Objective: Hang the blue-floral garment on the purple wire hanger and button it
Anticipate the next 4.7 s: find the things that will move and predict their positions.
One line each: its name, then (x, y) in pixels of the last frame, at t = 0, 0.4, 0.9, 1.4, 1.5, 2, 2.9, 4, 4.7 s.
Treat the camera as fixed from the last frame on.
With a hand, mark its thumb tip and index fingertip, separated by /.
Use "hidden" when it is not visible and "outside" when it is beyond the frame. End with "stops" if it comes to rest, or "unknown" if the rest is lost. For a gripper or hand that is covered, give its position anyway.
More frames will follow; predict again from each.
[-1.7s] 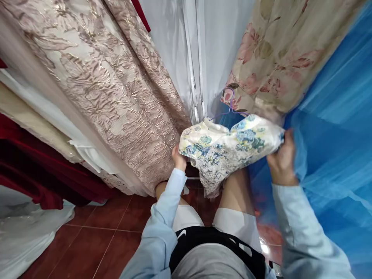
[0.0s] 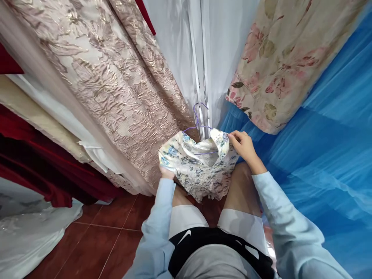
blue-floral white garment: (199, 167) (210, 164) (211, 158) (213, 161) (212, 159) (212, 160) (211, 159) (202, 160) (200, 152)
left hand: (163, 160)/(171, 154) (209, 170)/(204, 166) (213, 168)/(214, 169) (208, 200)/(208, 202) (211, 203)/(211, 206) (212, 212)/(211, 212) (214, 207)/(213, 212) (198, 149)/(199, 148) (197, 152)/(197, 154)
right hand: (228, 136)/(227, 140) (226, 143)/(225, 145) (229, 141)/(227, 143) (219, 187)/(227, 183) (212, 197)/(216, 197) (211, 203)/(217, 214) (215, 205)/(216, 210) (202, 152)/(203, 157) (200, 151)/(203, 158)

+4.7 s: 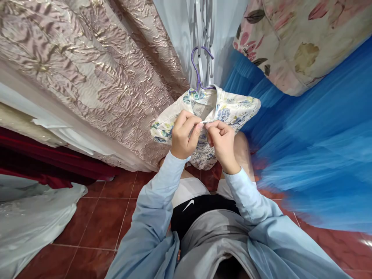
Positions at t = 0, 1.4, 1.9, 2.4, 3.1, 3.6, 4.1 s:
blue-floral white garment: (205, 124) hidden (207, 148) (201, 174) (197, 163) (189, 173) (194, 157)
purple wire hanger: (201, 89) (189, 110) (197, 106) (203, 106) stops
right hand: (205, 122)/(208, 131) (158, 154)/(151, 146) (167, 160)/(164, 150) (187, 162)/(178, 155) (205, 141)/(208, 151) (185, 162)/(179, 166) (217, 128)/(210, 136)

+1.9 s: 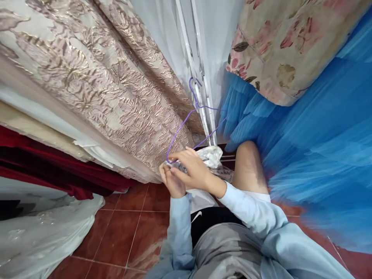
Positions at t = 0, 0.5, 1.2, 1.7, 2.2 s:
blue-floral white garment: (206, 159) (202, 183) (201, 173) (192, 182) (196, 167)
right hand: (172, 170)/(170, 161) (188, 172)/(182, 165) (203, 153)/(208, 161) (187, 171)/(183, 176) (216, 140)/(211, 148)

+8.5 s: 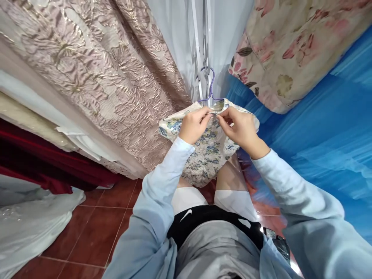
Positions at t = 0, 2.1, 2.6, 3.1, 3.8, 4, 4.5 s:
blue-floral white garment: (207, 143) (214, 171) (194, 166) (228, 176) (230, 154) (218, 156) (211, 140)
purple wire hanger: (210, 98) (197, 109) (215, 112) (215, 112) (215, 112) (211, 112) (206, 106)
left hand: (214, 113)/(213, 116) (192, 132)/(199, 137) (182, 148)/(182, 146) (222, 172)/(221, 170) (196, 157)/(192, 159) (183, 153)/(183, 154) (163, 121)/(165, 122)
right hand: (217, 118)/(219, 120) (179, 131)/(173, 129) (193, 165)/(196, 157) unknown

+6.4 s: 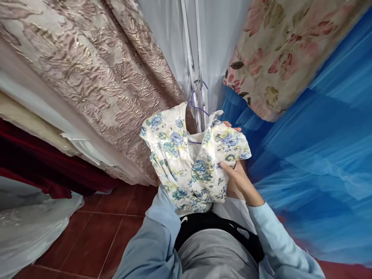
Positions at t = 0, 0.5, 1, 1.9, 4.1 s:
blue-floral white garment: (195, 159) (214, 155) (213, 149) (204, 143) (208, 150)
purple wire hanger: (196, 118) (200, 118) (198, 119) (199, 119) (186, 119)
right hand: (221, 164)/(226, 152) (233, 163)/(234, 153) (236, 164)/(249, 152) (207, 182)/(210, 190) (194, 169)/(195, 162)

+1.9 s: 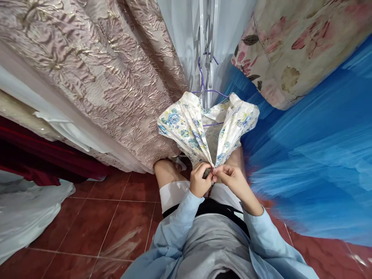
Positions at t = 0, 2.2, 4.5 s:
blue-floral white garment: (209, 130) (210, 138) (193, 130)
purple wire hanger: (206, 101) (189, 102) (190, 89)
right hand: (212, 170)/(214, 178) (195, 157)/(196, 150) (204, 94)/(209, 100)

